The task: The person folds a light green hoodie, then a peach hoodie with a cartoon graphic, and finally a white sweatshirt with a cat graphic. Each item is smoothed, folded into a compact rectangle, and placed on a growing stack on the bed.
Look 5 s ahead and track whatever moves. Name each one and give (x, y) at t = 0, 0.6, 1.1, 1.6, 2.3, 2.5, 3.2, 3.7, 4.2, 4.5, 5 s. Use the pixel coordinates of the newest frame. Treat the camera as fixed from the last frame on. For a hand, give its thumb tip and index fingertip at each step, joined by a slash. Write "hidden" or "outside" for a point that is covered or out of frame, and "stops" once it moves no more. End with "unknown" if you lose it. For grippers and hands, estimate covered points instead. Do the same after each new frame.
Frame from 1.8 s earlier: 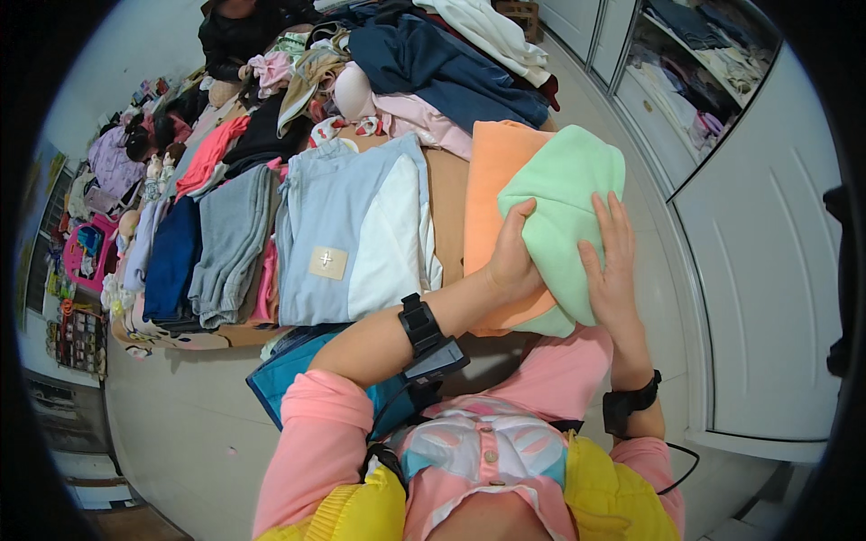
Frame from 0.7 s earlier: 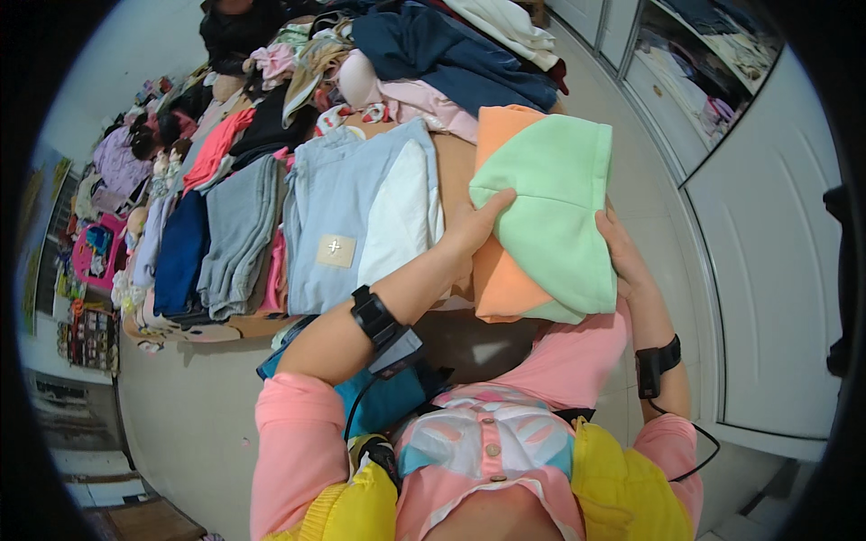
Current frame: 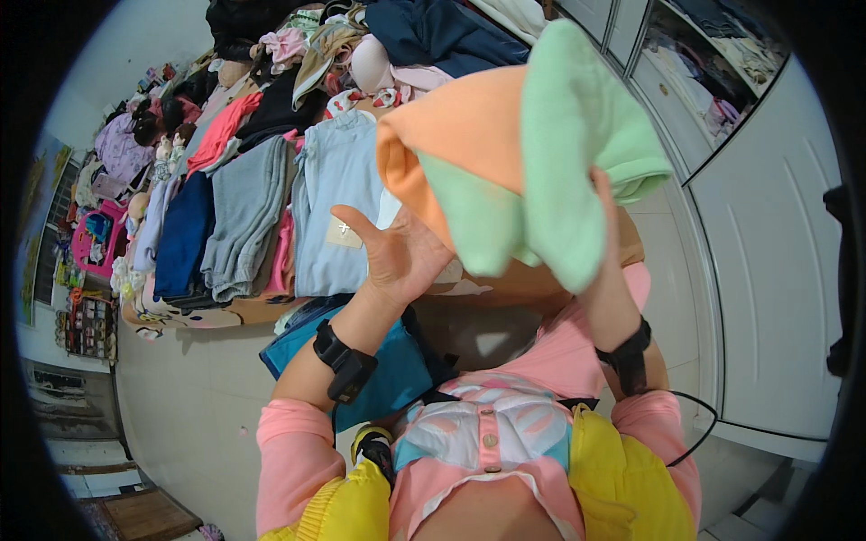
green and peach hoodie: (521, 156) (501, 173) (497, 171) (504, 174) (202, 149) (210, 185) (227, 207) stops
left hand: (331, 203)/(436, 159) (460, 198)/(450, 193) (457, 202)/(449, 197) (434, 199)/(442, 197) (145, 232)/(159, 198) (193, 250)/(198, 243) (206, 261)/(214, 256) (169, 240)/(155, 230) (380, 145)/(375, 135) (435, 131)/(429, 132) (441, 150)/(441, 151)
right hand: (587, 164)/(551, 159) (579, 181)/(561, 176) (592, 144)/(586, 139) (588, 153)/(586, 141) (412, 9)/(379, 26) (392, 117)/(382, 125) (466, 184)/(455, 182) (463, 185)/(450, 182) (461, 192)/(451, 190) (462, 192)/(454, 192) (497, 135)/(493, 135)

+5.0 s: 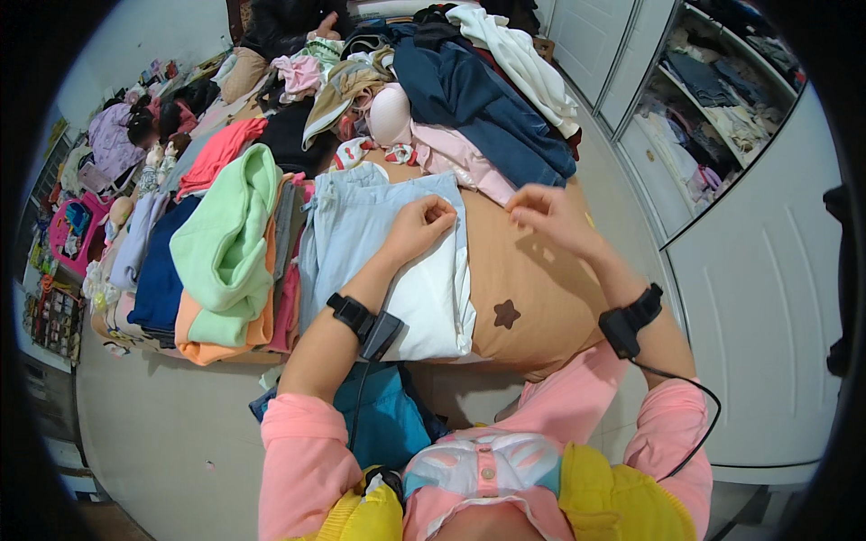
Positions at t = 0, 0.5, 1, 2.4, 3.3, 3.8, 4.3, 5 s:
white graphic sweatshirt: (524, 65) (502, 44) (510, 52) (516, 247) (526, 267) (538, 266) (527, 267) (549, 270)
left hand: (452, 217)/(451, 218) (454, 225)/(452, 225) (448, 219)/(447, 220) (409, 198)/(405, 189) (424, 218)/(413, 191) (436, 236)/(418, 205) (384, 229)/(373, 205) (471, 263)/(463, 236)
right hand: (514, 213)/(509, 211) (514, 87)/(536, 59) (533, 27)/(529, 28) (499, 365)/(483, 343) (472, 283)/(485, 275) (476, 325)/(489, 320) (476, 341)/(486, 328) (476, 291)/(489, 222)

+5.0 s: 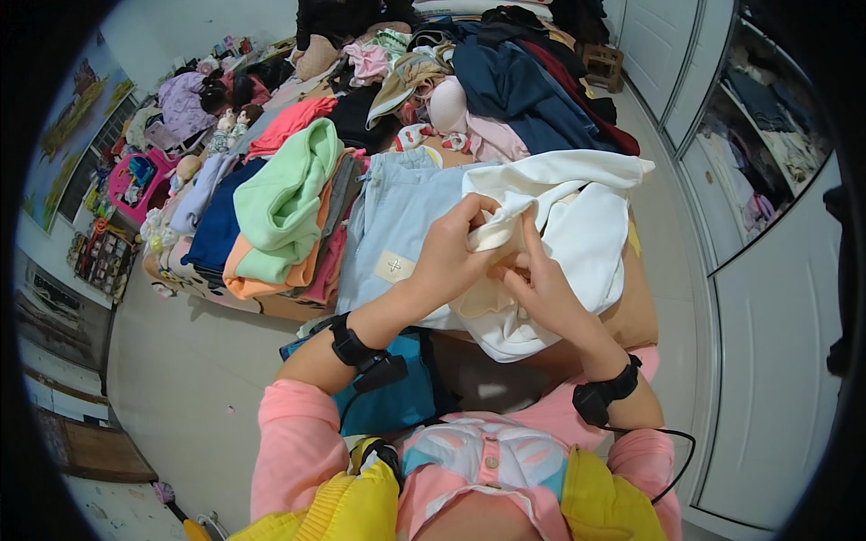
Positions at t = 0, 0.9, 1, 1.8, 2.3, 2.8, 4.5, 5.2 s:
white graphic sweatshirt: (555, 243) (582, 257) (578, 262) (592, 272) (590, 273) (572, 280) (557, 271) (562, 248)
left hand: (499, 241)/(495, 216) (563, 275)/(556, 244) (565, 270)/(561, 242) (569, 296)/(561, 260) (574, 329)/(561, 296) (557, 277)/(545, 254) (521, 231)/(571, 233) (421, 205)/(424, 209)
right hand: (503, 271)/(524, 208) (539, 297)/(548, 255) (532, 296)/(542, 255) (557, 283)/(559, 256) (566, 312)/(575, 276) (540, 309)/(549, 273) (563, 250)/(541, 238) unknown

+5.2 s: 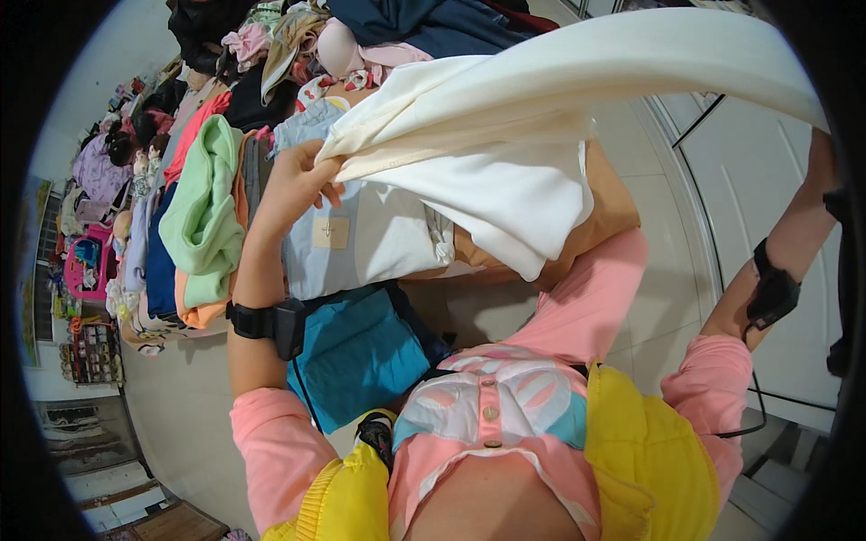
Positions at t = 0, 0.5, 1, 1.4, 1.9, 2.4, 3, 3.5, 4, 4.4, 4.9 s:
white graphic sweatshirt: (501, 149) (478, 176) (477, 163) (527, 166) (531, 140) (467, 126) (463, 130) (465, 131) (506, 142) (510, 145) (499, 159)
left hand: (332, 158)/(339, 160) (361, 142)/(335, 126) (355, 82)/(367, 87) (320, 93)/(297, 84) (563, 255)/(569, 247) (420, 140)/(433, 121) (350, 151)/(356, 126) (491, 204)/(504, 175) (465, 80)/(477, 88) (572, 229)/(555, 196) (528, 205)/(520, 164)

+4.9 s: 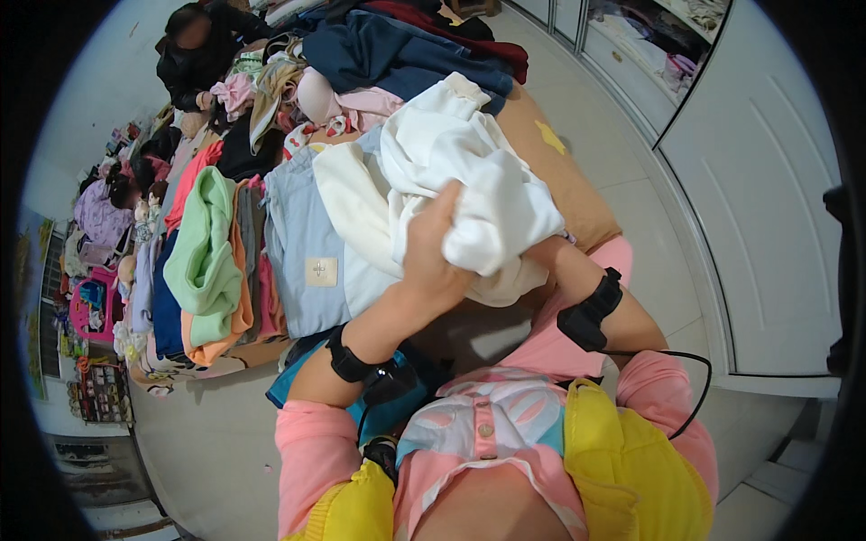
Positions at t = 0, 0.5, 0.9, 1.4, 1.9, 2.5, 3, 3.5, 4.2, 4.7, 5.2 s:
white graphic sweatshirt: (460, 189) (478, 193) (489, 195) (478, 194) (478, 210) (472, 209) (477, 218) (447, 174) (441, 196) (458, 184) (499, 215)
left hand: (491, 229)/(479, 192) (494, 218)/(477, 181) (520, 247)/(507, 223) (530, 248)/(514, 217) (486, 205)/(470, 179) (443, 197)/(451, 172) (446, 164)/(480, 162) (380, 172)/(374, 156) (423, 159)/(412, 132) (437, 130)/(441, 119) (548, 286)/(562, 264)
right hand: (466, 222)/(471, 178) (481, 220)/(487, 186) (499, 223)/(506, 195) (506, 234)/(517, 192) (484, 225)/(491, 192) (497, 227)/(478, 216) (486, 192)/(471, 177) unknown

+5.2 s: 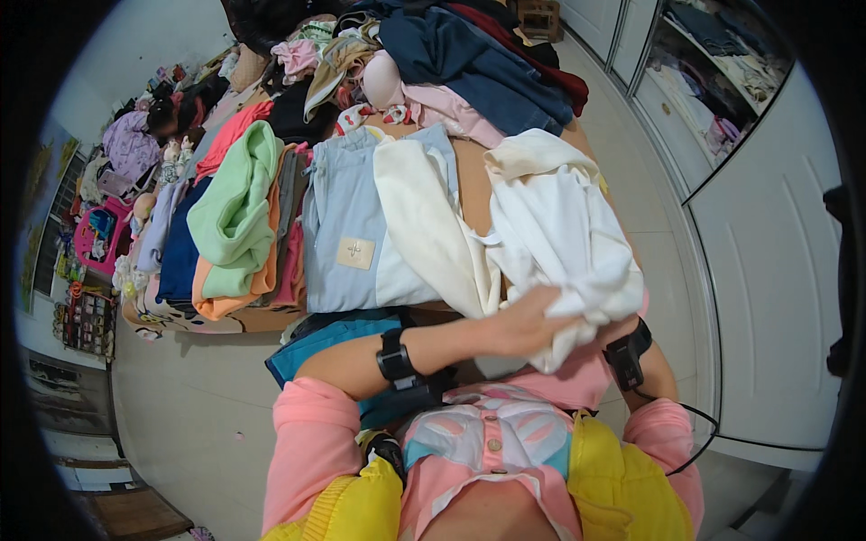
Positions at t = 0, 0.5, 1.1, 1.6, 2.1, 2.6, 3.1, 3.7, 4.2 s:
white graphic sweatshirt: (541, 237) (506, 212) (469, 160) (526, 181) (542, 189) (550, 203) (535, 200) (585, 164) (535, 159)
left hand: (576, 312)/(592, 294) (405, 139)/(395, 135) (322, 97)/(379, 79) (403, 143)/(416, 133) (439, 174)/(467, 145) (463, 225)/(488, 196) (453, 145)/(457, 153) (411, 142)/(406, 116) (243, 119)/(269, 67)
right hand: (557, 242)/(553, 215) (603, 240)/(584, 201) (568, 151)/(576, 106) (621, 112)/(603, 116) (636, 143)/(622, 150) (641, 195)/(649, 185) (615, 258)/(629, 248) (764, 136)/(764, 138) unknown

